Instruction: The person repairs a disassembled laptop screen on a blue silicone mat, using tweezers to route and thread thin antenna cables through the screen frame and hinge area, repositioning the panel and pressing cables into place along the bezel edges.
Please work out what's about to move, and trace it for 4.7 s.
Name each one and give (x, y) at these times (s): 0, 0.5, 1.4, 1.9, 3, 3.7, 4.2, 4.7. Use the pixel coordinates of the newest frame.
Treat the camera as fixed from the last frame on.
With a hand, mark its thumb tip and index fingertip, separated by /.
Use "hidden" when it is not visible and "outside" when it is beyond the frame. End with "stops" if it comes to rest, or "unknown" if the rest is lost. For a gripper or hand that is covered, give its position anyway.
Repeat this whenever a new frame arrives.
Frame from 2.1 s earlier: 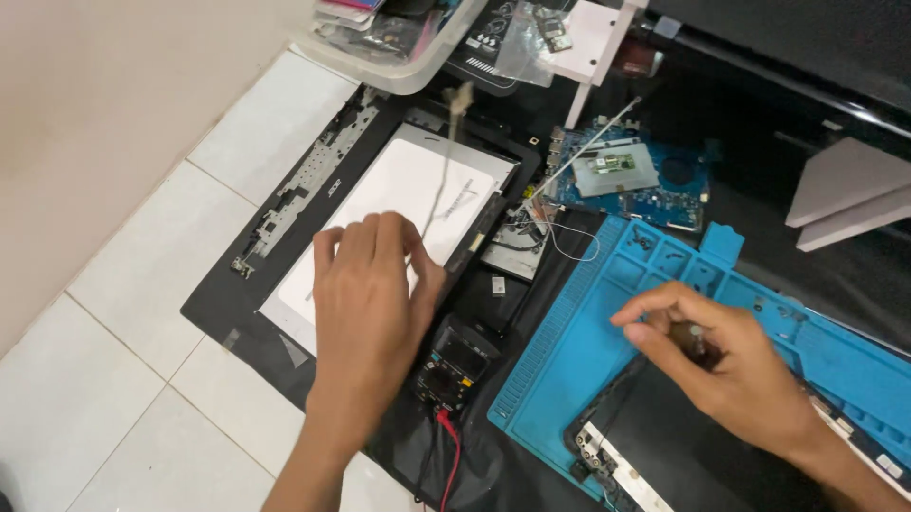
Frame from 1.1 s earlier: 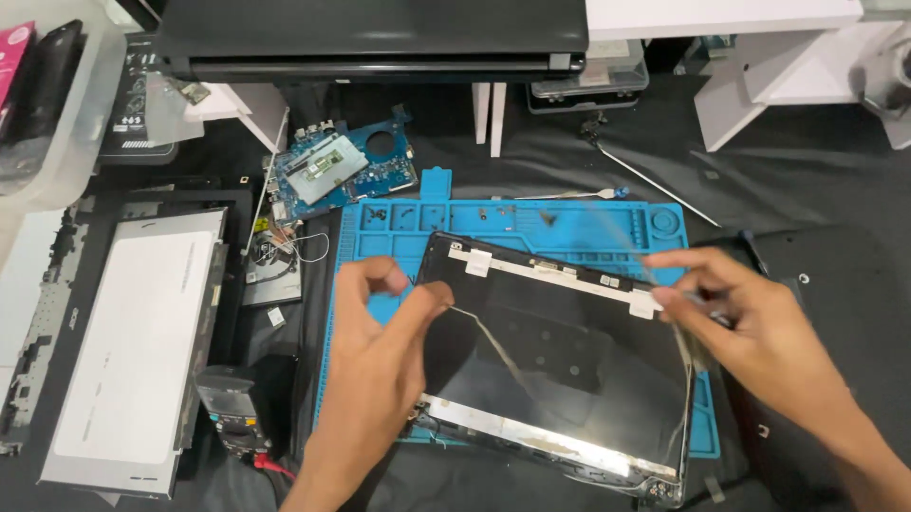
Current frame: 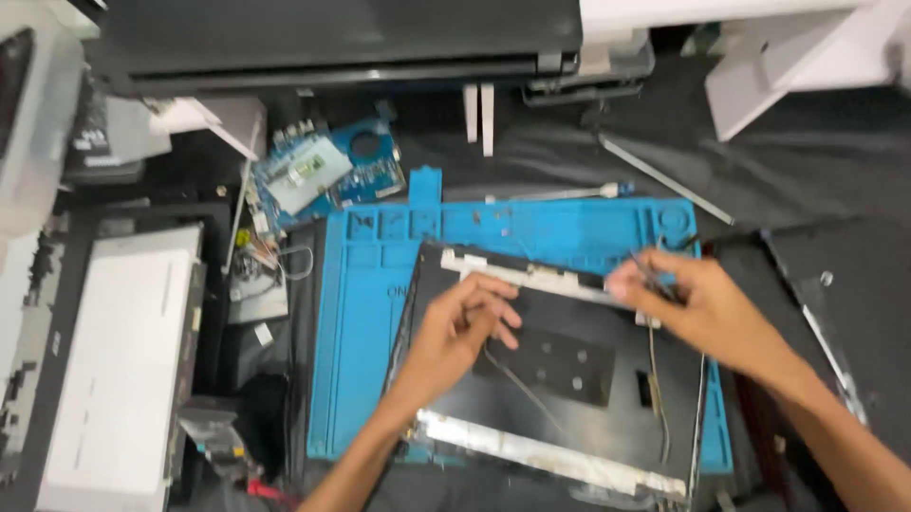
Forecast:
thin gray display cable: (605, 476) (605, 452) (546, 429) stops
metal tweezers: (658, 284) (656, 267) (600, 215) (607, 216) (556, 205) stops
left hand: (498, 305)/(512, 294) (512, 309)/(521, 305) (506, 264)/(507, 254) (501, 263)/(501, 255) (504, 264)/(508, 256) (504, 264)/(508, 256) (505, 265)/(509, 258) (532, 270)/(513, 256)
right hand: (617, 280)/(613, 275) (622, 283)/(609, 284) (591, 232)/(577, 211) (609, 235)/(586, 233) (553, 209)/(554, 205) stops

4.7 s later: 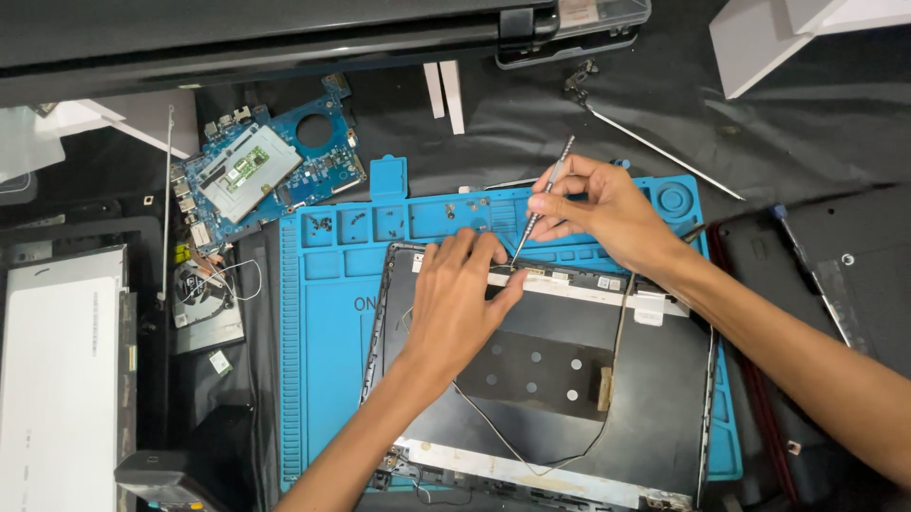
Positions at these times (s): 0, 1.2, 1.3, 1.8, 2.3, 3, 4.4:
black laptop screen back cover: (538, 377) (538, 377) (538, 377) (538, 377) (538, 377) (535, 391) (442, 351)
thin gray display cable: (547, 468) (546, 471) (547, 472) (546, 473) (547, 470) (542, 477) (434, 418)
metal tweezers: (542, 201) (545, 204) (546, 205) (547, 206) (554, 197) (595, 262) (700, 219)
left hand: (522, 277)/(499, 262) (488, 273)/(488, 267) (487, 272)/(487, 270) (494, 275)/(488, 262) (468, 281)/(464, 274) (440, 340)/(363, 269) (506, 285)/(523, 264)
right hand: (538, 202)/(537, 195) (537, 206)/(538, 203) (537, 206)/(540, 203) (540, 205)/(542, 202) (550, 192)/(548, 193) (566, 299)/(580, 267) (701, 215)/(684, 217)

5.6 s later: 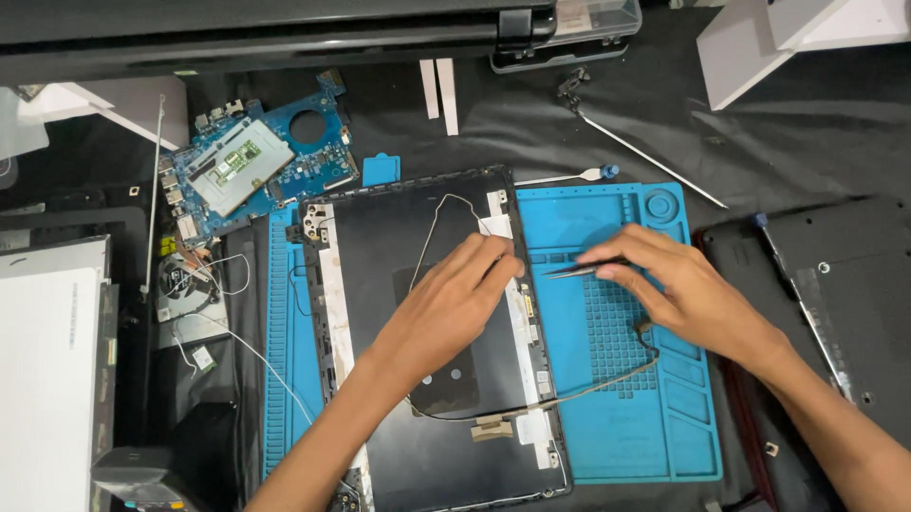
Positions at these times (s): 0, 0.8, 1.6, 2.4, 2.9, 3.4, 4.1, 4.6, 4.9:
metal tweezers: (591, 267) (575, 282) (570, 276) stops
left hand: (492, 291)/(512, 269) (501, 302)/(519, 278) (525, 300)/(517, 278) (508, 280)/(514, 272) (493, 277)/(519, 269) stops
right hand: (603, 279)/(586, 260) (586, 292)/(566, 273) (581, 283)/(571, 267) stops

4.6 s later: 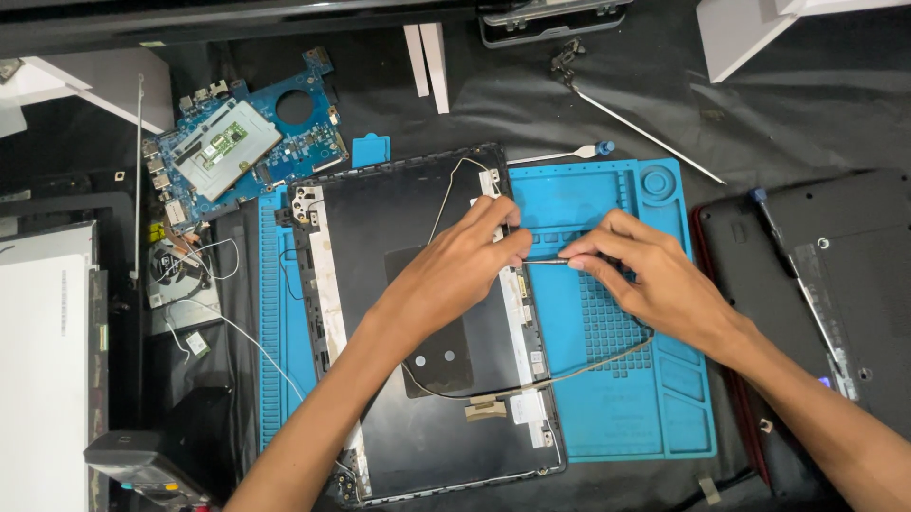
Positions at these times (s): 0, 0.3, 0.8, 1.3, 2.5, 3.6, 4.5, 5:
thin gray display cable: (424, 393) (425, 392) (436, 393) (442, 395) (444, 394) (432, 389) stops
metal tweezers: (568, 260) (567, 258) (559, 255) (562, 256) (600, 250) (555, 264) (531, 273) (573, 252)
left hand: (492, 257)/(519, 247) (491, 260)/(518, 250) (505, 282)/(504, 268) (513, 277)/(510, 268) (516, 274)/(510, 266) (512, 274)/(513, 259) (509, 275)/(498, 259) (509, 271)/(497, 259)
right hand: (577, 269)/(565, 255) (577, 268)/(564, 252) (586, 269)/(564, 251) (585, 271)/(561, 253) (578, 264)/(574, 246) (534, 283)/(535, 260) (533, 289)/(529, 261) (547, 264)/(538, 249)

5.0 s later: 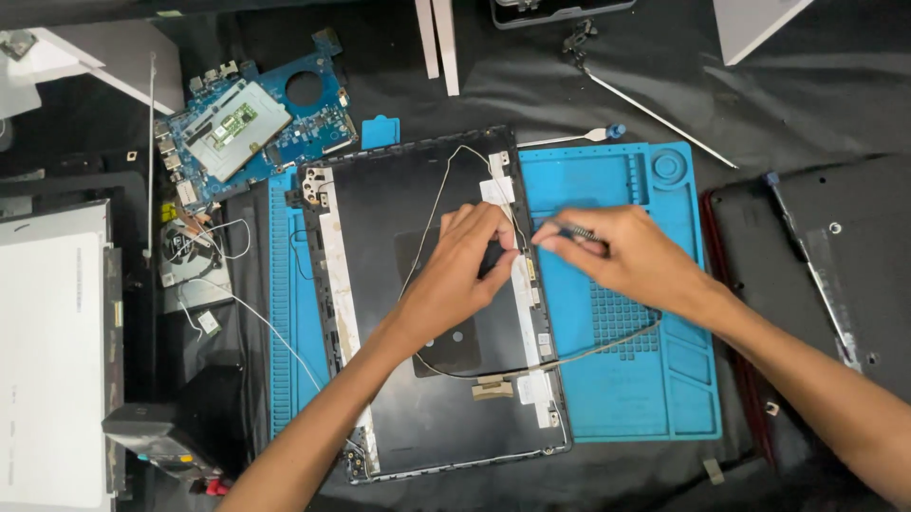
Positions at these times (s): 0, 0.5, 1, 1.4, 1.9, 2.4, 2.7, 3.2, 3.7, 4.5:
black laptop screen back cover: (436, 302) (436, 302) (440, 316) (444, 317) (432, 315) (470, 349) (488, 347) (525, 308) (543, 327) (536, 330)
thin gray display cable: (436, 371) (432, 376) (435, 376) (438, 376) (427, 396) (431, 425) (449, 430) (535, 375) (545, 384) (536, 381)
metal tweezers: (576, 233) (616, 197) (628, 203) (628, 203) (628, 203) (622, 223) (725, 145) (806, 165) (565, 248) (455, 268)
left hand: (513, 258)/(501, 246) (491, 217)/(505, 197) (493, 211)/(507, 186) (493, 206)/(479, 125) (483, 220)/(463, 95) (400, 241)/(371, 200) (380, 248)/(358, 217) (383, 268)/(343, 234) (405, 286)/(349, 254) (424, 268)/(421, 259)
right hand: (551, 251)/(541, 237) (589, 219)/(597, 169) (560, 229)/(542, 200) (550, 270)/(545, 230) (544, 344)/(544, 311) (611, 229)/(636, 191) (726, 156)/(721, 127) (814, 175)/(798, 190) (564, 226)/(566, 193) (493, 278)/(455, 242)

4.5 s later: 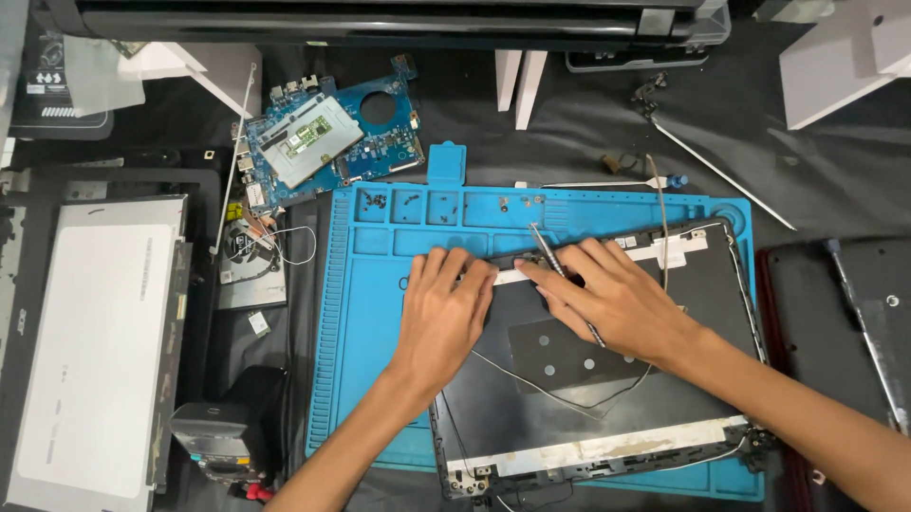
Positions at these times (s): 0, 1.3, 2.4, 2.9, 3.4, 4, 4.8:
black laptop screen back cover: (592, 356) (591, 358) (591, 358) (591, 358) (591, 358) (589, 360) (615, 380)
thin gray display cable: (595, 407) (596, 412) (587, 405) (583, 405) (580, 405) (588, 407) (605, 436)
metal tweezers: (567, 284) (559, 292) (501, 299) (484, 305) (472, 305) (476, 307) (466, 332)
left hand: (489, 283)/(488, 275) (492, 278)/(486, 275) (441, 297)/(439, 288) (428, 295)/(423, 290) (429, 288)/(419, 276) (452, 296)/(403, 271) (462, 330)/(418, 303)
right hand: (554, 300)/(524, 262) (553, 310)/(518, 271) (510, 307)/(494, 280) (507, 317)/(481, 286) (501, 315)/(468, 281) (499, 310)/(474, 280) (517, 325)/(508, 276)

